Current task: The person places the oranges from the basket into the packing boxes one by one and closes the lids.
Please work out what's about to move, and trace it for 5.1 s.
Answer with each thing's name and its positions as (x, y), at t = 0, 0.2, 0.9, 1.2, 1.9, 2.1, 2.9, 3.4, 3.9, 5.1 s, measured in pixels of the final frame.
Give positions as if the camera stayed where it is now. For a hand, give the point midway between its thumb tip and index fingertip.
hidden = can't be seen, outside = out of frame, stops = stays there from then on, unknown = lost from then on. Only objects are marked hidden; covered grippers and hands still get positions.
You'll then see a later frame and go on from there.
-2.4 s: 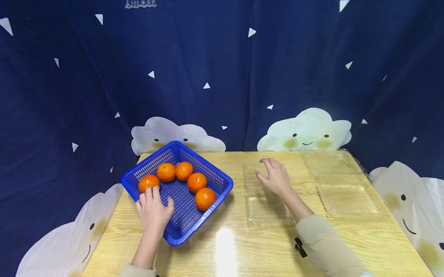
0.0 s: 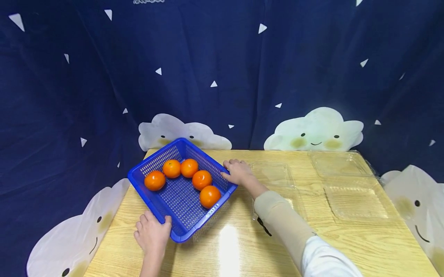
blue plastic basket: (183, 190) (183, 190) (183, 190) (183, 190) (183, 190) (183, 190) (182, 189) (182, 188) (181, 188) (174, 189)
left hand: (161, 215) (161, 215) (161, 213) (160, 213) (158, 212) (158, 212) (154, 210) (151, 205) (149, 203) (141, 200)
right hand: (225, 170) (224, 169) (224, 169) (224, 170) (226, 172) (226, 174) (226, 180) (225, 183) (223, 189) (213, 202)

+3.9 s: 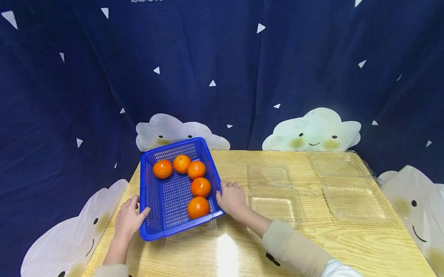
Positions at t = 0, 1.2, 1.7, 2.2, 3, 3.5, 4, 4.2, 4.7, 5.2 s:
blue plastic basket: (180, 189) (172, 190) (170, 191) (168, 192) stops
left hand: (147, 204) (139, 201) (137, 199) (134, 197) (133, 197) stops
right hand: (222, 189) (212, 203) (209, 208) (204, 213) (201, 217) (201, 217) (201, 217) (202, 217) (208, 208) (240, 186)

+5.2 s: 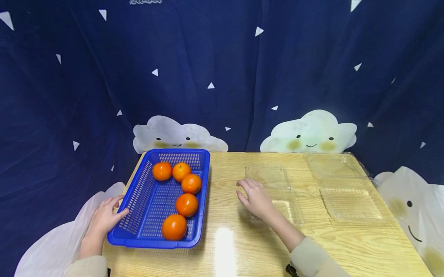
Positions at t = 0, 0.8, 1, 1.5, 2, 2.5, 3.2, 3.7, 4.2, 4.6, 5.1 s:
left hand: (129, 203) (128, 203) (129, 203) (129, 203) (129, 203) (127, 201) (158, 204) (175, 213) (183, 219) stops
right hand: (239, 188) (292, 191) (297, 194) (298, 200) (297, 204) stops

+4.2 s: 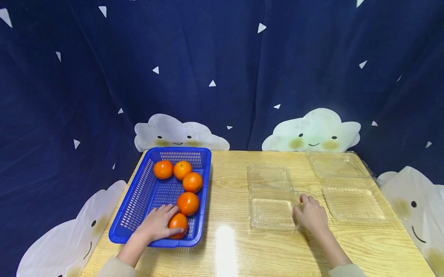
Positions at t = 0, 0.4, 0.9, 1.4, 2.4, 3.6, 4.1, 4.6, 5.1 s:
orange: (176, 225) (178, 225) (177, 224) (177, 219) (183, 196) (212, 188) (228, 189) (244, 191) (259, 194)
left hand: (184, 217) (186, 219) (186, 219) (184, 214) (190, 193) (217, 186) (233, 187) (250, 191) (265, 194)

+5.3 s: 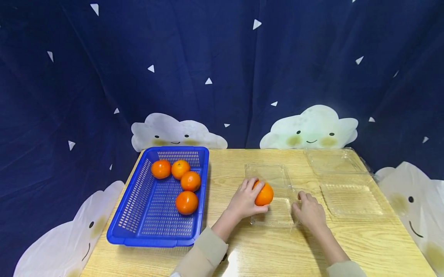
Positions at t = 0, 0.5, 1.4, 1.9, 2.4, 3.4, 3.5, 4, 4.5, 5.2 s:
orange: (262, 194) (273, 198) (282, 201) (283, 202) (283, 203) (283, 203) (283, 203) (281, 206) stops
left hand: (268, 195) (279, 199) (288, 202) (288, 202) (287, 202) (287, 203) (287, 203) (286, 205) (285, 202) (267, 192)

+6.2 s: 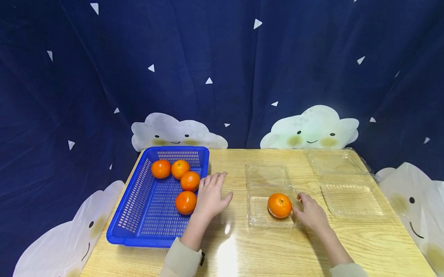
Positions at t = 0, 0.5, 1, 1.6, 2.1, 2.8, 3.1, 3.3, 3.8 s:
left hand: (231, 183) (209, 181) (198, 187) (194, 193) (195, 198) (195, 199) (195, 199) (195, 199) (193, 195)

